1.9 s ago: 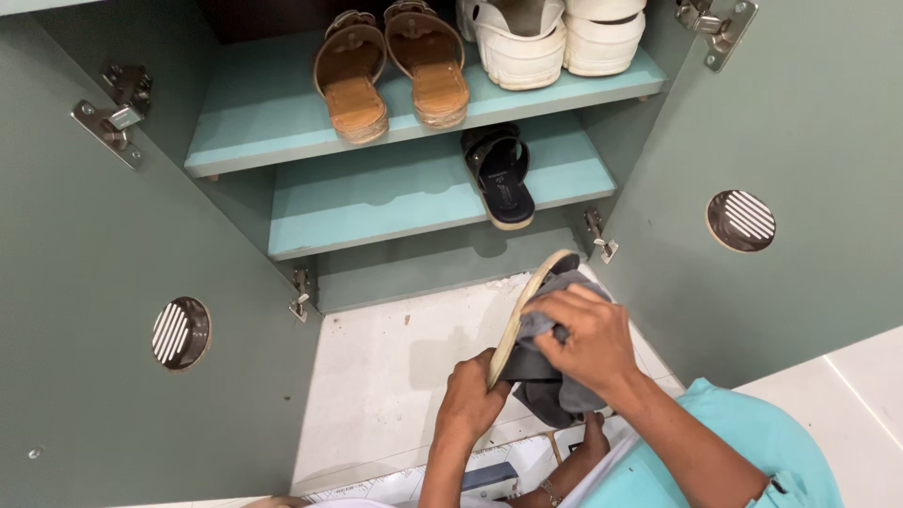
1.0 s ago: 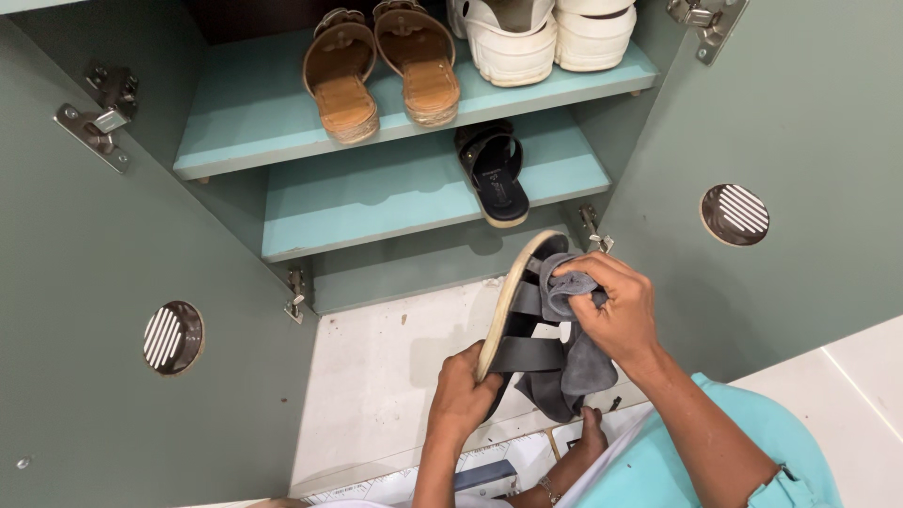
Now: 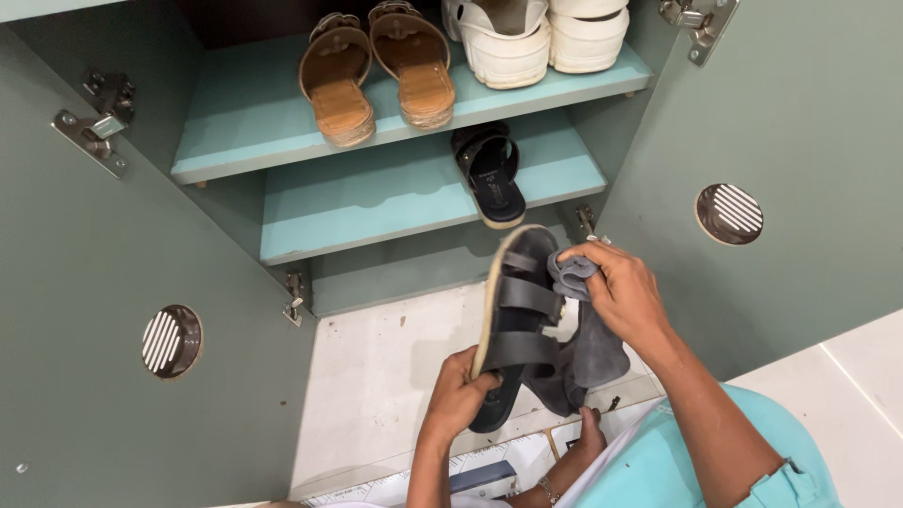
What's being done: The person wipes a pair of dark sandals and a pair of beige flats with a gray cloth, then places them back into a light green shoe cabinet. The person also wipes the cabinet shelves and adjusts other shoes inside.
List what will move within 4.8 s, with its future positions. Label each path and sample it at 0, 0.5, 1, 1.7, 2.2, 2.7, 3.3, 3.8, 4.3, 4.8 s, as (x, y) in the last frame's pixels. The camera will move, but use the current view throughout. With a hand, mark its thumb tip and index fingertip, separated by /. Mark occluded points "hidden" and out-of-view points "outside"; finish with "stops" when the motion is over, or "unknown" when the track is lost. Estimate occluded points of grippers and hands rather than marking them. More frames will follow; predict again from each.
dark strapped sandal: (515, 327) (499, 315) (486, 314) (467, 288) (449, 302) (499, 303) (448, 308) (491, 303) (449, 307) (459, 311)
gray cloth: (593, 332) (572, 328) (522, 361) (504, 341) (507, 411) (539, 400) (496, 402) (534, 402) (500, 403) (510, 381)
left hand: (497, 379)/(504, 367) (492, 369)/(501, 353) (467, 333)/(495, 350) (446, 332)/(487, 324) (419, 333)/(464, 328) (481, 332)/(503, 322) (423, 335)/(460, 331) (475, 334)/(495, 319) (424, 335)/(460, 331) (433, 328)/(472, 320)
right hand: (594, 271)/(566, 254) (604, 260)/(589, 251) (535, 358)/(518, 342) (479, 378)/(475, 332) (482, 418)/(465, 389) (514, 336)/(516, 318) (488, 407)/(458, 382) (514, 342)/(509, 317) (486, 409)/(458, 380) (516, 366)/(499, 339)

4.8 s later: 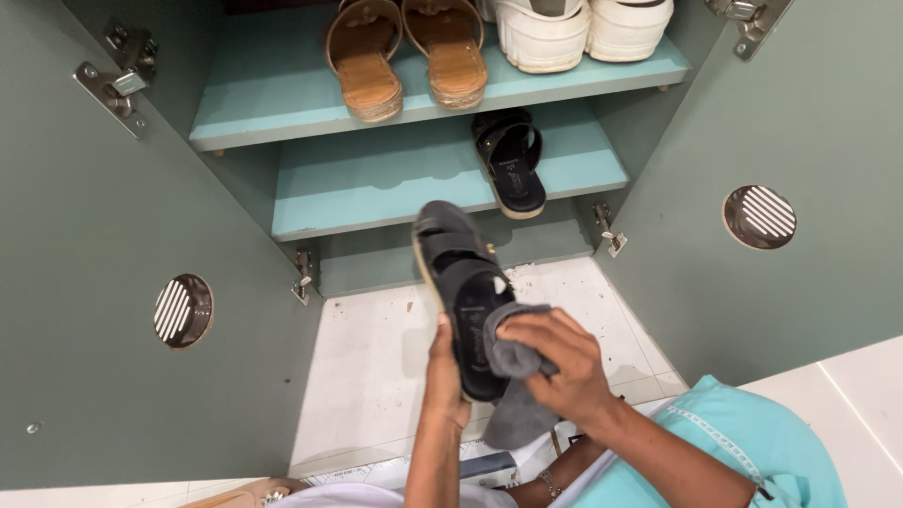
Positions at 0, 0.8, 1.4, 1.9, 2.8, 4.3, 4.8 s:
dark strapped sandal: (467, 301) (476, 292) (434, 303) (479, 307) (432, 306) (491, 314) (498, 317)
gray cloth: (519, 374) (510, 360) (496, 417) (531, 360) (508, 414) (561, 347) (561, 328)
left hand: (440, 317)/(479, 311) (453, 325)/(483, 315) (402, 320)/(455, 312) (470, 327)/(491, 331) (445, 325)/(453, 326) (496, 344)/(504, 346) (502, 351)/(509, 348)
right hand: (525, 359)/(510, 331) (519, 360)/(478, 314) (505, 409)/(481, 402) (519, 333)/(527, 318) (503, 417)/(514, 390) (567, 315)/(581, 294) (545, 318)/(558, 297)

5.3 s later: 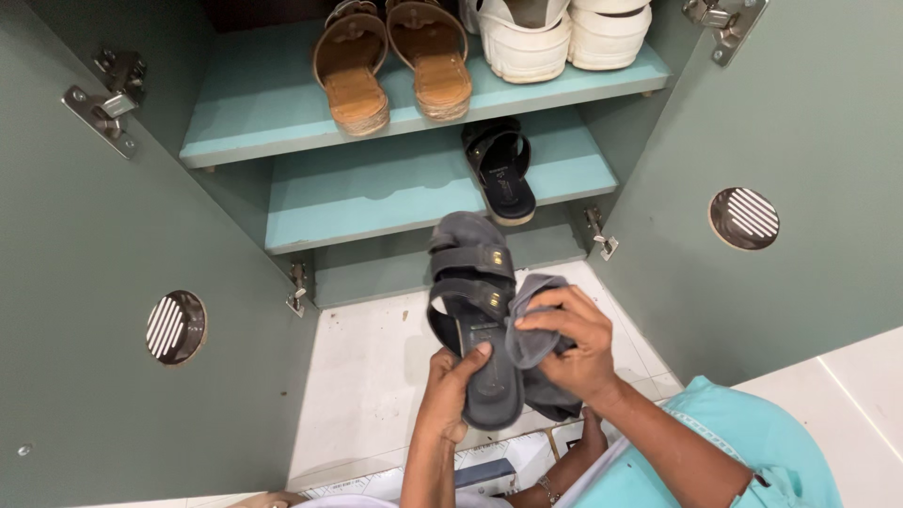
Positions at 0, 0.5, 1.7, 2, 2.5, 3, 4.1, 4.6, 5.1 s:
dark strapped sandal: (478, 319) (468, 315) (440, 304) (450, 287) (588, 201) (574, 170) (565, 161) stops
gray cloth: (538, 340) (533, 344) (532, 416) (538, 403) (600, 339) (582, 303) (562, 332) (554, 344) (554, 349)
left hand: (485, 345)/(493, 350) (478, 342)/(486, 343) (453, 330)/(456, 320) (455, 324)/(470, 323) (489, 330)/(500, 319) (491, 329)/(503, 324) (441, 365)/(448, 348) (364, 425)/(372, 394) outside/(166, 489)
right hand: (525, 336)/(522, 322) (525, 342)/(519, 323) (485, 366)/(482, 354) (504, 343)/(498, 336) (615, 250)/(617, 255) (593, 192)/(602, 201) (558, 262)/(574, 251) (547, 283)/(559, 275) (547, 287)/(558, 274)

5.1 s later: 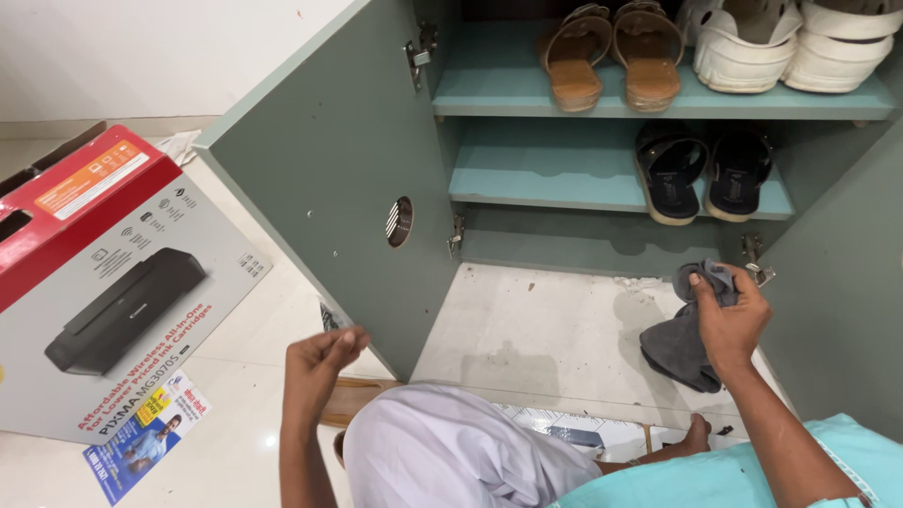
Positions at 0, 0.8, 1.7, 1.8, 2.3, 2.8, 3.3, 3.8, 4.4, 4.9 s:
gray cloth: (686, 334) (644, 338) (654, 336) (656, 337) (700, 324) (712, 328) (696, 330) (703, 333) (674, 380) (667, 352)
beige flat with bow: (340, 447) hidden (299, 423) (282, 412) (543, 344) (608, 324) (601, 337) (602, 341) (637, 320) (616, 294)
beige flat with bow: (356, 401) (356, 401) (196, 393) (160, 386) (450, 300) (546, 308) (535, 327) stops
left hand: (350, 333)/(358, 328) (357, 423)/(360, 413) (233, 442)/(235, 401) (223, 438)/(221, 399) (436, 343)/(426, 318) (551, 314)/(545, 300) (550, 335)/(545, 332) (575, 371)/(581, 364) (613, 337)/(625, 324) (574, 297)/(586, 303)
right hand: (697, 276)/(712, 268) (631, 300)/(639, 283) (649, 296)/(660, 278) (650, 294)/(661, 278) (713, 274)/(727, 263) (714, 276)/(727, 260) (690, 281)/(700, 264) (704, 278)/(716, 263) (631, 357)/(626, 321) (659, 333)/(645, 308)

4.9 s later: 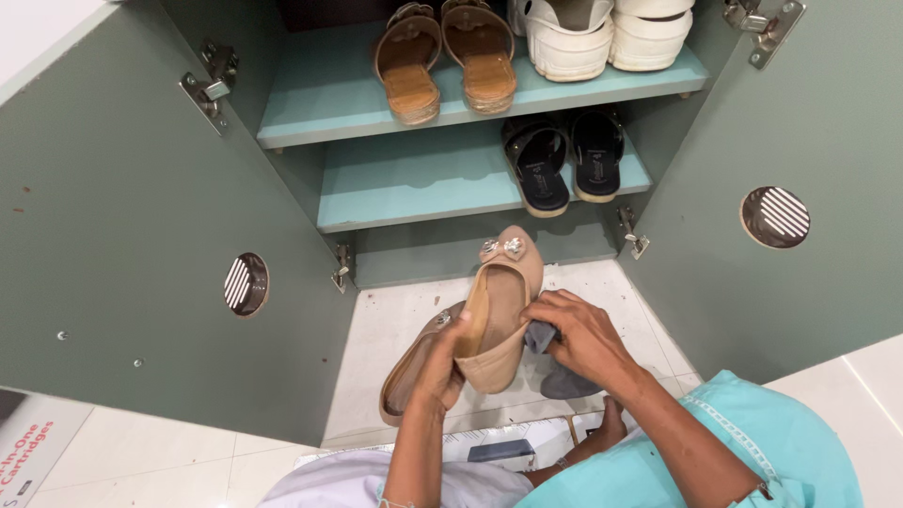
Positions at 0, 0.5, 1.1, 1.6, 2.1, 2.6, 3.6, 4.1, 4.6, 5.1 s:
gray cloth: (556, 360) (557, 343) (546, 346) (543, 357) (578, 340) (560, 347) (622, 324) (641, 321) (650, 319) (642, 310)
beige flat with bow: (499, 308) (493, 306) (500, 309) (491, 306) (522, 315) (512, 309) (544, 327) (547, 342) (554, 354) (549, 346)
left hand: (461, 318)/(477, 318) (460, 343)/(458, 343) (473, 351)/(482, 323) (469, 350)/(475, 314) (483, 360)/(500, 319) (476, 354)/(487, 312) (488, 370)/(507, 321) (485, 374)/(510, 334) (495, 377)/(522, 338) (492, 373)/(516, 331)
right hand: (545, 340)/(526, 319) (531, 327)/(551, 288) (531, 337)/(524, 314) (527, 345)/(515, 323) (571, 288)/(572, 269) (551, 322)/(548, 297) (634, 266)/(630, 242) (643, 256)/(642, 235) (647, 263)/(633, 242) (637, 272)/(622, 250)

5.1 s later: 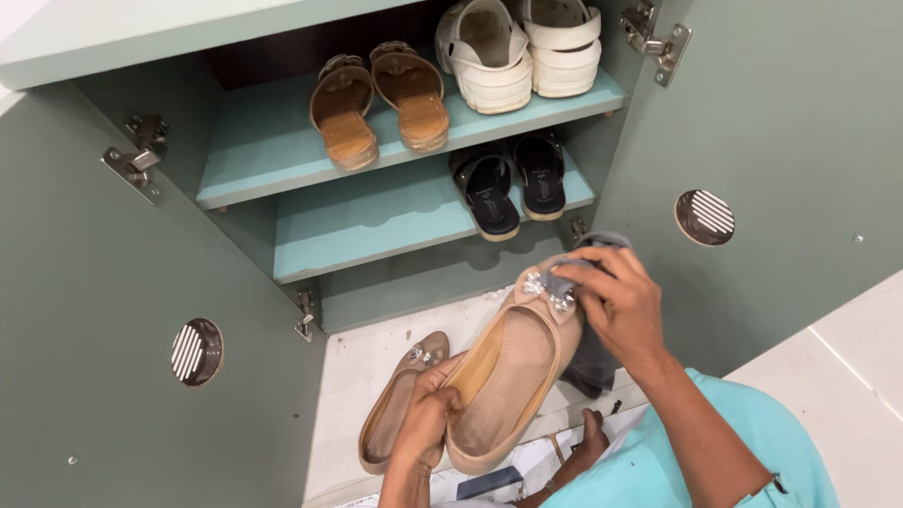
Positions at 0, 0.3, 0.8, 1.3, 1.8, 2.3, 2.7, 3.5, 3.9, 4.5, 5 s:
gray cloth: (588, 322) (577, 333) (555, 339) (548, 360) (560, 327) (543, 313) (545, 315) (525, 309) (519, 321) (516, 326) (512, 356)
beige flat with bow: (512, 367) (494, 353) (484, 346) (487, 336) (510, 332) (508, 355) (517, 373) (543, 399) (529, 371) (510, 355) (473, 359)
left hand: (459, 402)/(479, 356) (446, 394)/(460, 347) (443, 387)/(449, 339) (463, 385)/(460, 330) (472, 351)/(504, 340) (496, 368)/(514, 358) (530, 382)/(522, 361) (554, 401)/(532, 365) (556, 399)/(544, 366) (459, 360)/(516, 351) (456, 355)/(489, 349)
right hand: (579, 285)/(561, 267) (581, 289)/(556, 277) (552, 310)/(525, 300) (518, 323)/(535, 292) (548, 302)/(555, 290) (537, 313)/(543, 298) (542, 317)/(531, 295) (520, 351)/(499, 336) (517, 359)/(497, 346) (517, 370)/(494, 363) (530, 413)/(496, 418)

